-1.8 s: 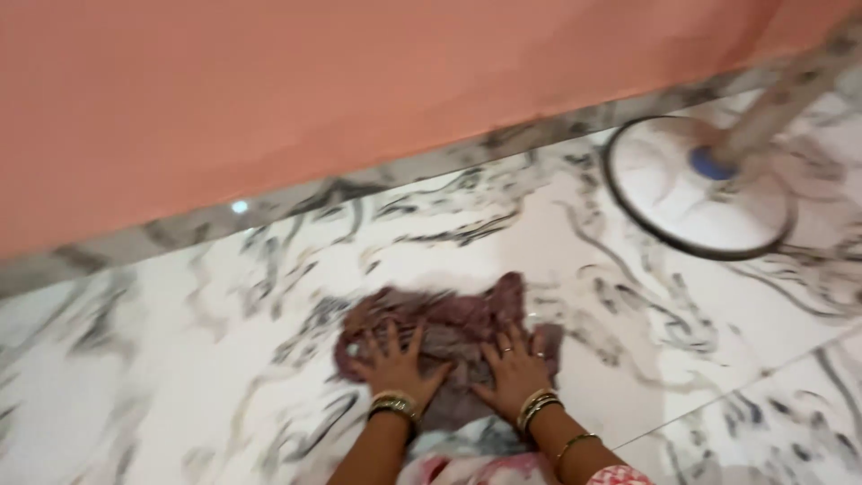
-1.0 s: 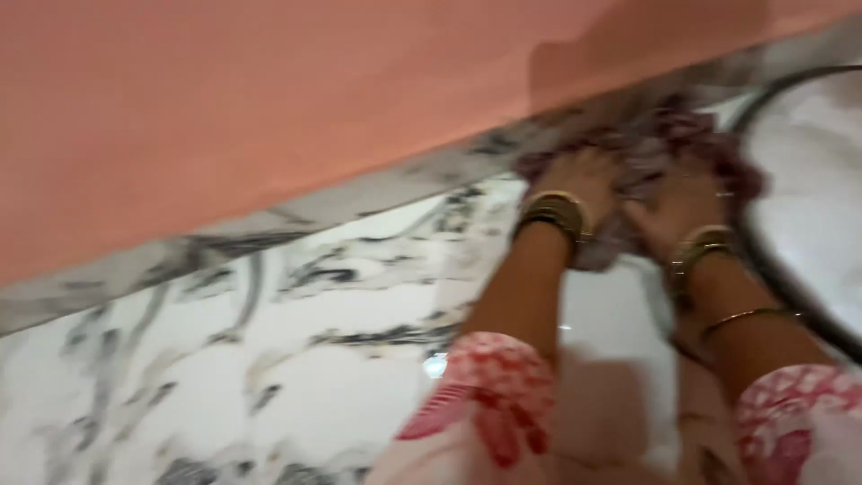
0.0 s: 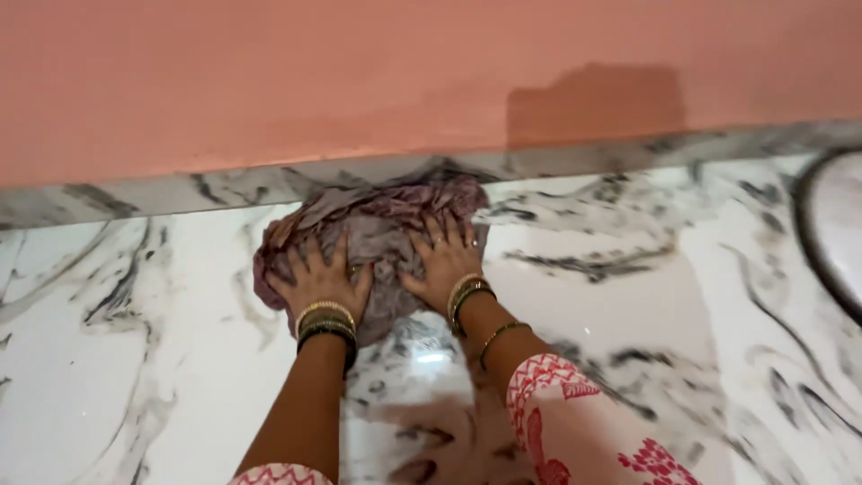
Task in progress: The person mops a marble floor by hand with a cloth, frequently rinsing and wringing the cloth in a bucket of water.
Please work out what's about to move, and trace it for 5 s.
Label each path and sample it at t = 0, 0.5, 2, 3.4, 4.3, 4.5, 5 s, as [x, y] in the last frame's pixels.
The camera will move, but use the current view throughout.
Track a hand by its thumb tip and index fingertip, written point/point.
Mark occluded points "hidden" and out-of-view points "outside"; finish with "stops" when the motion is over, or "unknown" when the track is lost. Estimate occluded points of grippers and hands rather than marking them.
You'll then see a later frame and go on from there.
mauve mopping cloth: [377, 242] [486, 381] [600, 355] [576, 275] [566, 286] [557, 270] [716, 467]
left hand: [375, 272]/[347, 238] [467, 434]/[454, 367] [583, 412]/[562, 346] [577, 384]/[554, 324] [553, 361]/[540, 307] [558, 360]/[547, 310] outside
right hand: [406, 281]/[419, 231] [498, 463]/[516, 383] [625, 392]/[645, 340] [570, 296]/[591, 250] [564, 319]/[586, 266] [561, 285]/[577, 236] outside

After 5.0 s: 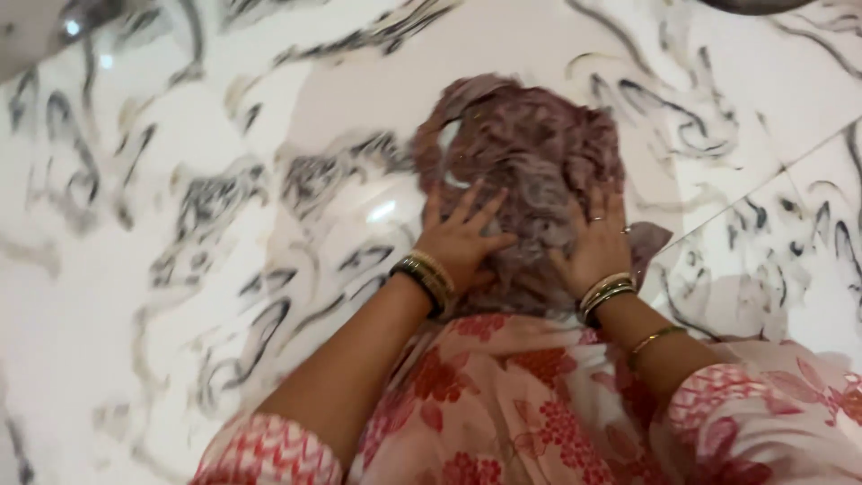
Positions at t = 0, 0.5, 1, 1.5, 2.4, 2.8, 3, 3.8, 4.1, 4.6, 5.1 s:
mauve mopping cloth: [532, 182] outside [572, 201] [660, 47] [412, 215] [553, 110] [572, 20] [403, 209] [448, 49] outside [211, 281]
left hand: [495, 280]/[511, 237] [508, 63]/[501, 10] [529, 286]/[529, 234] [634, 88]/[643, 30] [391, 269]/[374, 208] [516, 160]/[511, 93] [535, 60]/outside [376, 257]/[349, 190] [411, 71]/[399, 10] [339, 26]/outside [212, 353]/[165, 297]
right hand: [549, 245]/[570, 190] [538, 48]/[566, 0] [580, 262]/[611, 201] [678, 104]/[702, 56] [437, 284]/[452, 221] [571, 161]/[592, 103] [584, 80]/[616, 23] [423, 263]/[430, 195] [447, 97]/[470, 45] [383, 47]/outside [264, 327]/[251, 260]

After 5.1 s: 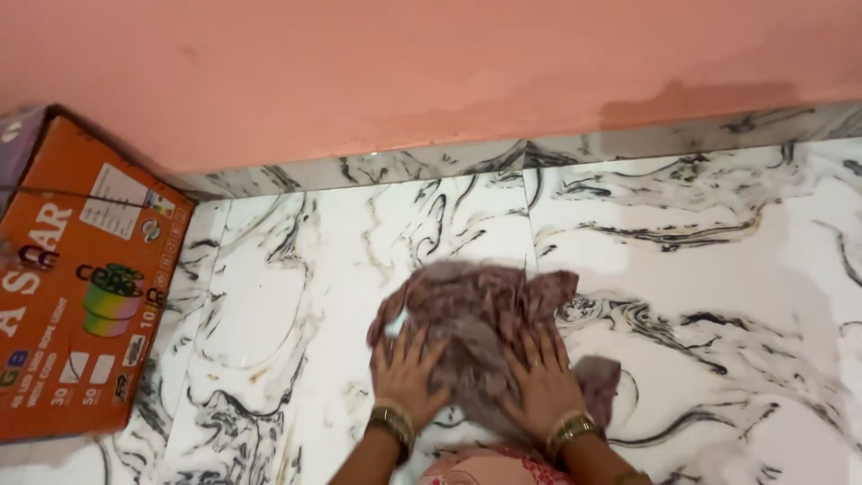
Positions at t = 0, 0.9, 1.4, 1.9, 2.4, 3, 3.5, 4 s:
mauve mopping cloth: [478, 337] [439, 233] [421, 385] [375, 228] [430, 322] [511, 265] [563, 274] [655, 362]
left hand: [450, 386]/[444, 331] [417, 266]/[403, 226] [409, 479]/[397, 413] [353, 251]/[342, 218] [409, 373]/[400, 324] [485, 304]/[480, 262] [523, 318]/[526, 272] [593, 393]/[610, 348]
right hand: [498, 390]/[508, 337] [451, 276]/[459, 237] [468, 449]/[451, 387] [391, 254]/[398, 221] [467, 364]/[474, 324] [528, 304]/[530, 263] [590, 321]/[605, 279] [673, 414]/[698, 366]

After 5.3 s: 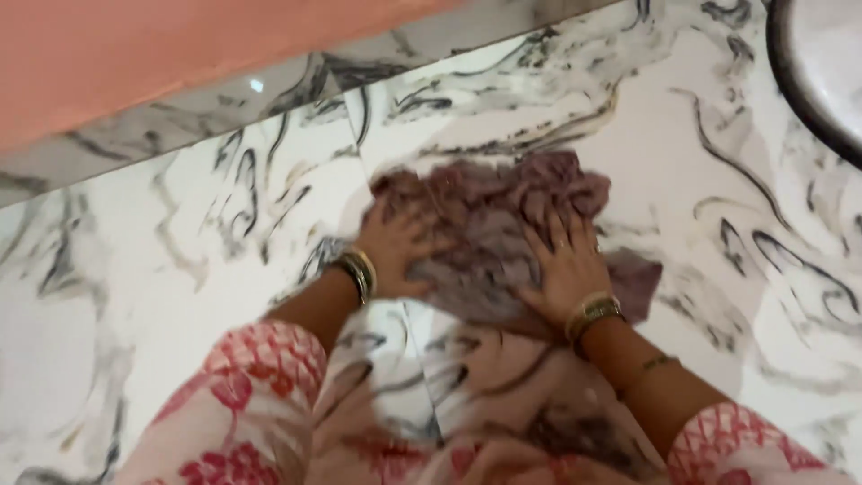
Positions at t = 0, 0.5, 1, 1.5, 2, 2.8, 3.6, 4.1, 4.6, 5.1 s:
mauve mopping cloth: [492, 236] [473, 148] [613, 335] [671, 75] [712, 335] [297, 312] [609, 98] [448, 321] [360, 172] [468, 277]
left hand: [429, 287]/[451, 238] [445, 202]/[437, 150] [551, 396]/[579, 342] [651, 121]/[655, 66] [638, 414]/[669, 369] [295, 385]/[272, 326] [569, 129]/[570, 79] [397, 410]/[417, 343] [327, 223]/[322, 168] [428, 342]/[433, 272]
right hand: [515, 288]/[530, 224] [509, 203]/[532, 146] [628, 397]/[634, 331] [702, 139]/[733, 83] [746, 326]/[782, 259] [350, 369]/[345, 303] [626, 142]/[675, 88] [485, 388]/[511, 307] [389, 206]/[411, 142] [500, 353]/[530, 280]

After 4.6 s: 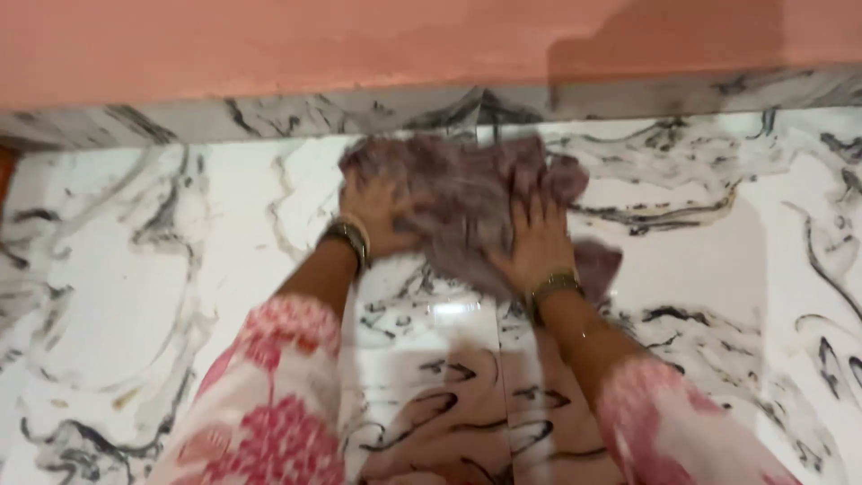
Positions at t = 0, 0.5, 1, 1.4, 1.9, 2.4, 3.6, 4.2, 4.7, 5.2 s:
mauve mopping cloth: [465, 209] [549, 333] [730, 330] [735, 283] hidden hidden hidden hidden outside outside
left hand: [422, 248]/[427, 197] [497, 386]/[513, 318] [684, 354]/[698, 300] [680, 295]/[685, 253] unknown
right hand: [485, 246]/[519, 195] [566, 413]/[608, 350] [725, 380]/[794, 334] [749, 335]/[792, 307] unknown

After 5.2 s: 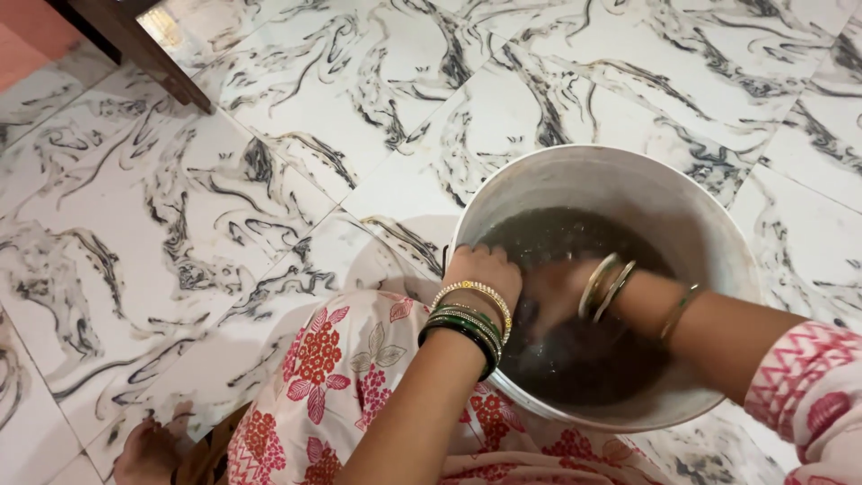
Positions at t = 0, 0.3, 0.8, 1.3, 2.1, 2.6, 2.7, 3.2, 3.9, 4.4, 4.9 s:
mauve mopping cloth: [539, 330] [556, 314] [594, 276] [682, 203] [600, 224] [640, 226] [649, 235] [630, 211] [658, 206] [693, 155] [652, 210]
left hand: [503, 288]/[502, 273] [501, 293]/[504, 271] [550, 223]/[524, 213] [537, 204]/[576, 229] [574, 191]/[582, 186] [673, 258]/[711, 194] [705, 299]/[751, 238] [693, 260]/[695, 256] [741, 254]/[727, 226] [728, 192]/[737, 139] [716, 242]/[746, 213]
right hand: [539, 333]/[526, 295] [573, 346]/[565, 319] [615, 264]/[580, 247] outside/[825, 191] [627, 186]/[581, 188] [625, 185]/[568, 179] [641, 174]/[573, 174] [664, 144]/[591, 177] [689, 153]/[627, 164] [681, 163]/[610, 169] [677, 166]/[589, 179]

